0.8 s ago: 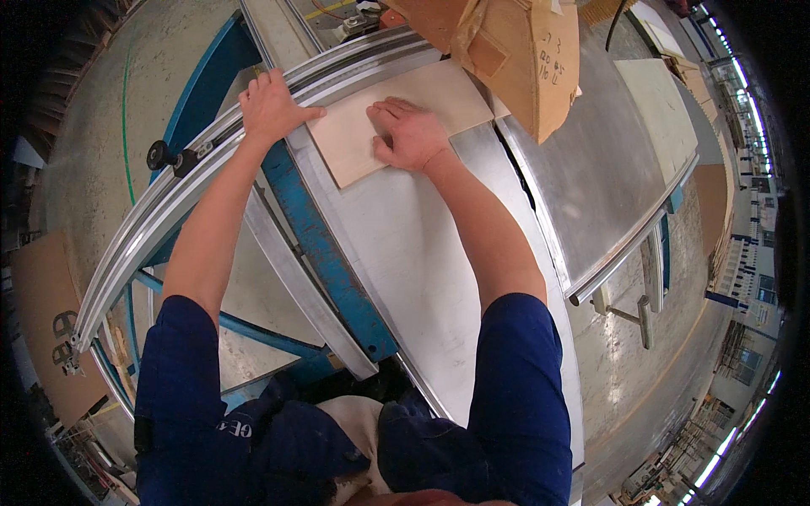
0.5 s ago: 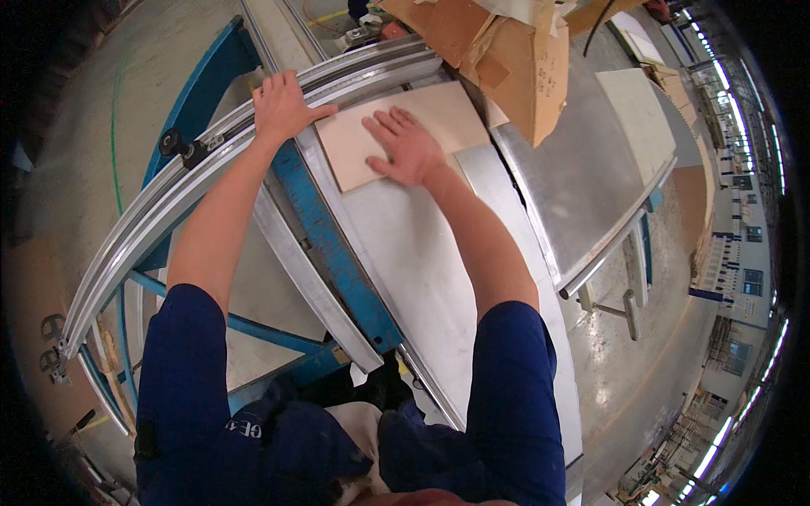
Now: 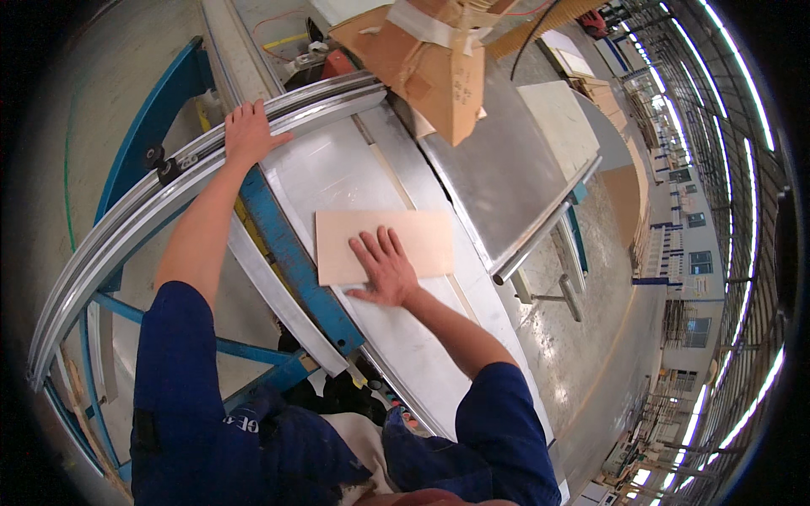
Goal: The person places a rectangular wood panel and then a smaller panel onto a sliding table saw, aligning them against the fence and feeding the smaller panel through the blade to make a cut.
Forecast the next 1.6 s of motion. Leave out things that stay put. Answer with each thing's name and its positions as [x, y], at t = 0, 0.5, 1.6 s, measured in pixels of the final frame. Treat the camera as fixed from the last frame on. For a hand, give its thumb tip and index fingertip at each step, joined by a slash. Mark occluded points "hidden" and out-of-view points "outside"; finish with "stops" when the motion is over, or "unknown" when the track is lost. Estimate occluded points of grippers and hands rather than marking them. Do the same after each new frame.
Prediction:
small light wood panel: [383, 245] [447, 308] hidden
long light wood panel: [428, 123] [428, 123] [482, 119]
sliding saw table with aluminium fence: [323, 196] [334, 219] [347, 233]
left hand: [289, 134]/[259, 103] [282, 148]/[258, 109] [290, 166]/[264, 123]
right hand: [349, 293]/[355, 239] [411, 299]/[447, 281] [456, 149]/[466, 150]

